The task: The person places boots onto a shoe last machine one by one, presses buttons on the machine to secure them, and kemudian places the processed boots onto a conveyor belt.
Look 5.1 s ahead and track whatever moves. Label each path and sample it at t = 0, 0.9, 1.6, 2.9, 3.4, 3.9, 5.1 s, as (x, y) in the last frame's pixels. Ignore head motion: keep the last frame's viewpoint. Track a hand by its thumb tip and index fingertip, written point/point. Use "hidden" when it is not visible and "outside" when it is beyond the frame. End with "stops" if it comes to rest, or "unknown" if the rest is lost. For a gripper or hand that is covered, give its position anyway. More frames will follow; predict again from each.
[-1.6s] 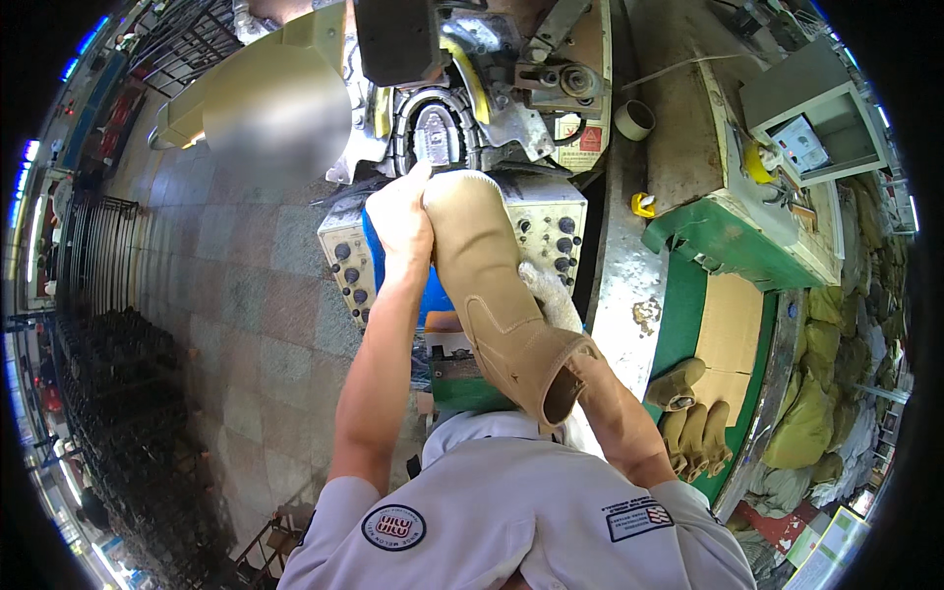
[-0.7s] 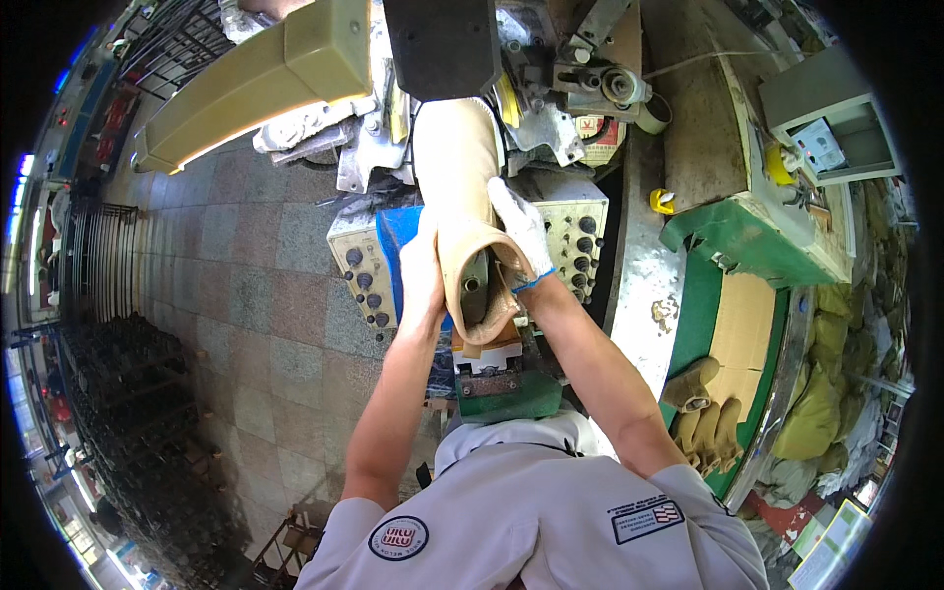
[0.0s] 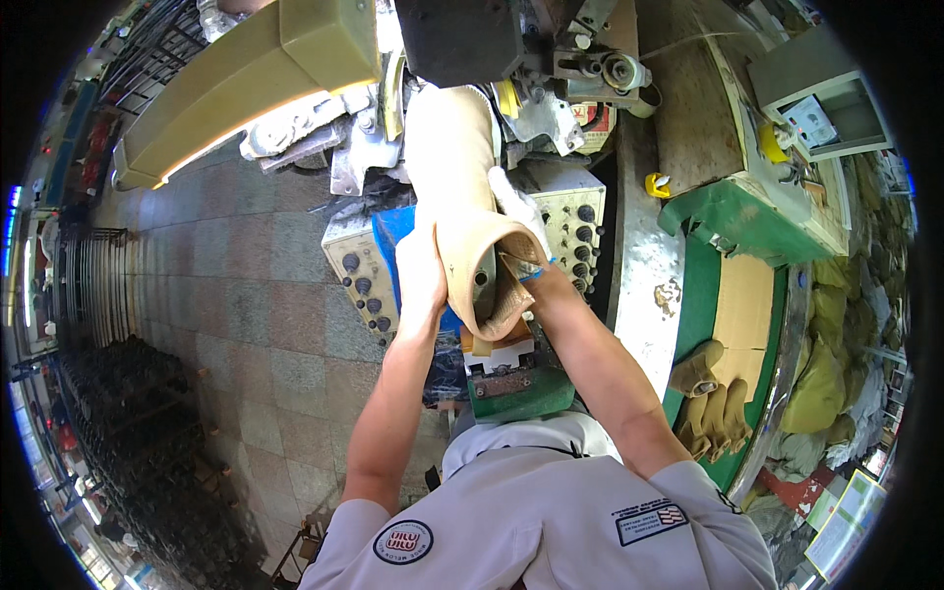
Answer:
tan suede boot: (465, 214) (463, 210) (469, 219) (513, 209) (521, 220) (465, 243) (457, 351)
tan suede boot: hidden hidden hidden hidden hidden (653, 312) (482, 225)
left hand: (427, 216)/(454, 220) (432, 212)/(462, 220) (429, 211)/(462, 212) (485, 278)/(440, 233) (480, 284)/(446, 234) (444, 321)/(411, 270) (411, 181)/(396, 154)
right hand: (496, 173)/(474, 178) (493, 180)/(481, 176) (495, 183)/(478, 192) (703, 234)/(695, 233) (707, 276)/(696, 264) (649, 293)/(617, 285) (509, 180)/(497, 170)

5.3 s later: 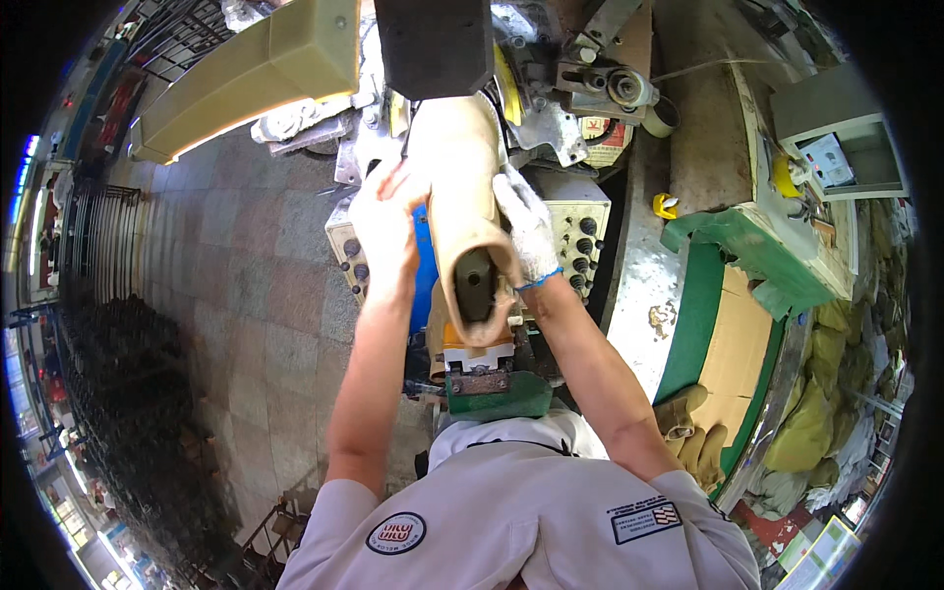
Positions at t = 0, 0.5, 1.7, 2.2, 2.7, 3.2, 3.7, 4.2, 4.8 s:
tan suede boot: (435, 342) (435, 342) (435, 342) (441, 318) (379, 406) (678, 391) (690, 383) (684, 394) (684, 394)
tan suede boot: (463, 221) (458, 217) (462, 218) (467, 241) (467, 241) (467, 241) (454, 229) (486, 288) (662, 401)
left hand: (420, 185)/(404, 162) (428, 209)/(449, 206) (426, 238)/(439, 235) (452, 338)/(441, 327) (371, 433)/(369, 401) (413, 307)/(393, 291) (451, 268)/(417, 242) (459, 358)/(425, 300) (629, 408)/(619, 327)
right hand: (498, 180)/(489, 166) (493, 181)/(479, 178) (533, 221)/(520, 209) (606, 298)/(597, 283) (614, 353)/(580, 309) (678, 343)/(656, 323) (674, 378)/(686, 377) (677, 336)/(661, 307) (697, 418)/(676, 337)

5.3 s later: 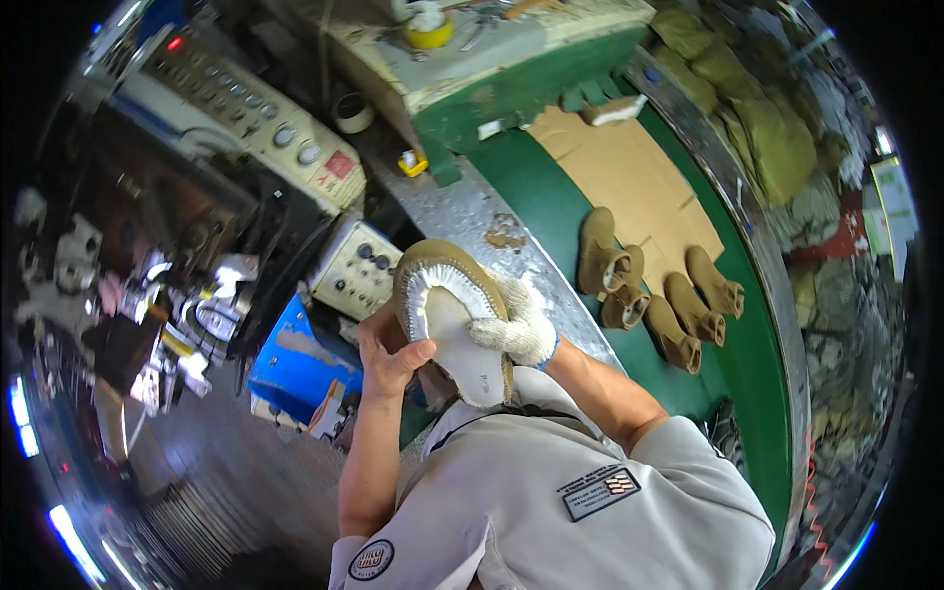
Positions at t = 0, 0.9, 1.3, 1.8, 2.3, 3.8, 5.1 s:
tan suede boot: (454, 322) (672, 256) (681, 273) stops
tan suede boot: (612, 111) (612, 111) (618, 111) (611, 129) (439, 265) (238, 362) (231, 368)
left hand: (431, 343)/(426, 300) (356, 391)/(348, 388) (350, 397)/(344, 391) (357, 396)/(346, 389) (368, 278)/(373, 274) (254, 369)/(269, 357) (243, 388)/(233, 382)
right hand: (472, 335)/(448, 265) (640, 225)/(647, 228) (598, 116)/(609, 128) (615, 154)/(608, 149) (462, 259)/(437, 267) (244, 332)/(252, 327) (469, 253)/(467, 256)

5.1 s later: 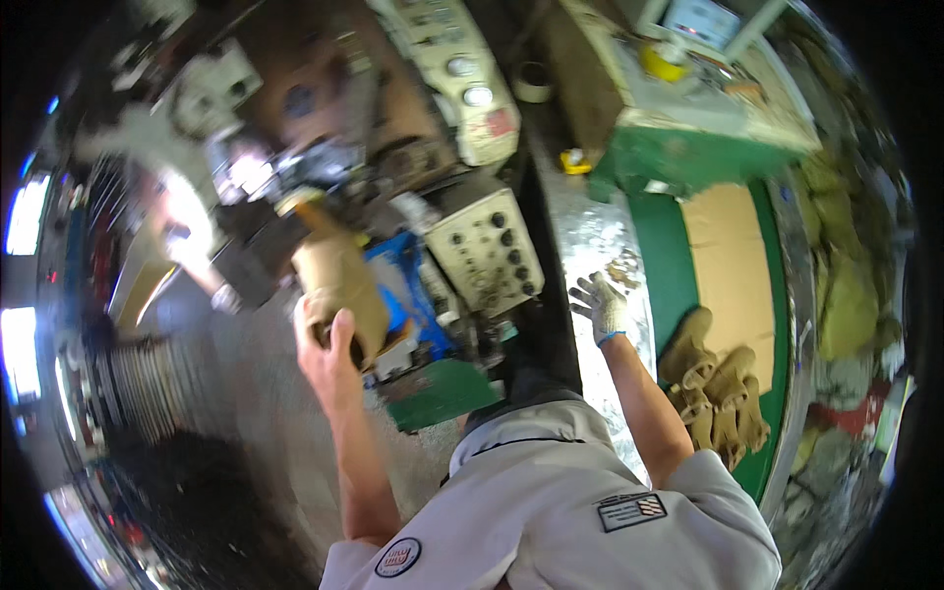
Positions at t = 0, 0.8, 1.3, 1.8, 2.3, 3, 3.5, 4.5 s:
tan suede boot: (339, 288) (336, 329) (342, 304) (320, 323) (328, 377) (328, 377) (328, 377) (396, 355)
tan suede boot: hidden hidden (642, 256) (457, 330) (358, 320) (328, 281) (331, 279) (338, 296)
left hand: (334, 313)/(314, 296) (333, 329)/(302, 320) (347, 325)/(308, 309) (340, 351)/(305, 318) (314, 277)/(313, 262) (318, 290)/(345, 279) (326, 286)/(354, 275) (426, 373)/(397, 355)
right hand: (597, 275)/(587, 274) (638, 194)/(644, 181) (663, 257)/(637, 247) (482, 298)/(459, 286) (375, 269)/(372, 246) (348, 245)/(351, 241) (352, 246)/(357, 244) (496, 278)/(486, 273)

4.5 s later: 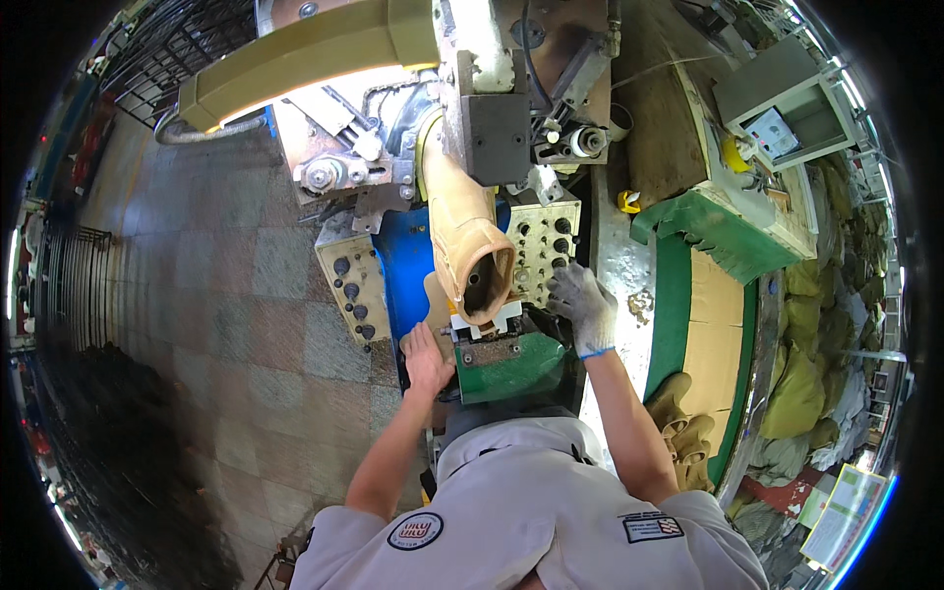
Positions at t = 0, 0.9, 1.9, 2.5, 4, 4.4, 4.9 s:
tan suede boot: (438, 317) (409, 423) (675, 364) (666, 384) stops
tan suede boot: (465, 229) (465, 229) (465, 229) (465, 229) (535, 265) (652, 315) (667, 327)
left hand: (448, 347)/(424, 320) (355, 404)/(368, 369) (594, 335)/(585, 321) (445, 286)/(435, 278) (554, 303)/(515, 225) (584, 230)/(618, 229) (704, 287)/(698, 256)
right hand: (588, 272)/(571, 266) (596, 334)/(556, 289) (663, 359)/(676, 358) (628, 369)/(638, 359) (643, 358)/(643, 263) (658, 375)/(710, 332) (711, 381)/(679, 354)

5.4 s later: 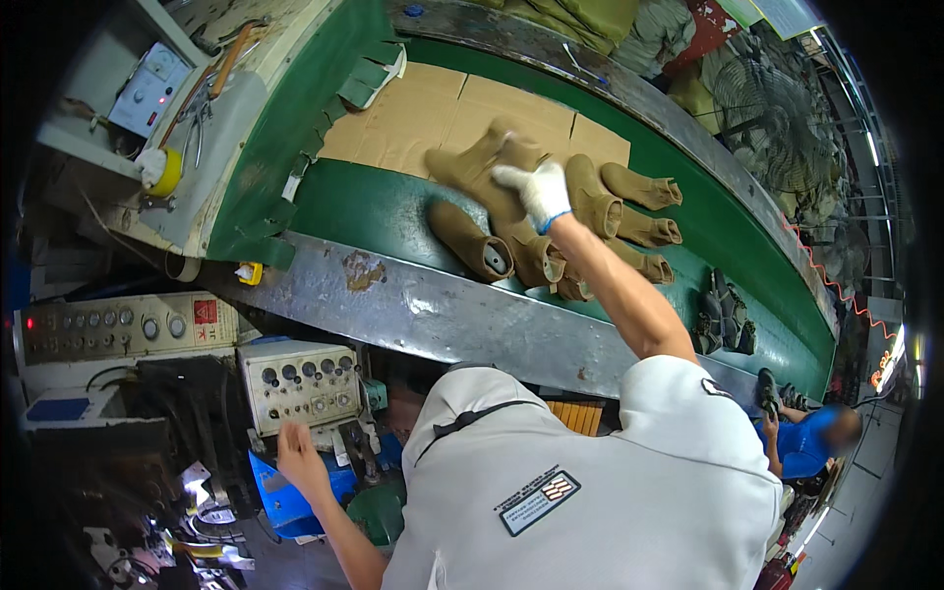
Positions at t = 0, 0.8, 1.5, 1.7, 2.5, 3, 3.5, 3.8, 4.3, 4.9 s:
tan suede boot: (487, 170) (546, 170) (560, 158) stops
tan suede boot: (381, 77) (381, 77) (378, 75) (382, 81) (253, 462) (256, 567) (241, 566) (242, 563) (243, 566) (246, 558)
left hand: (301, 431)/(289, 424) (334, 494)/(330, 498) (338, 500)/(338, 499) (336, 495)/(333, 496) (264, 447)/(264, 431) (253, 524)/(257, 524) (257, 535)/(254, 523) (270, 526)/(269, 508) stops
right hand: (498, 171)/(501, 171) (496, 111)/(513, 108) (377, 83)/(394, 75) (397, 88)/(393, 88) (297, 373)/(293, 398) (258, 498)/(252, 487) (238, 511)/(242, 502) (235, 515)/(239, 506) (243, 504)/(248, 496) (242, 505)/(246, 493)

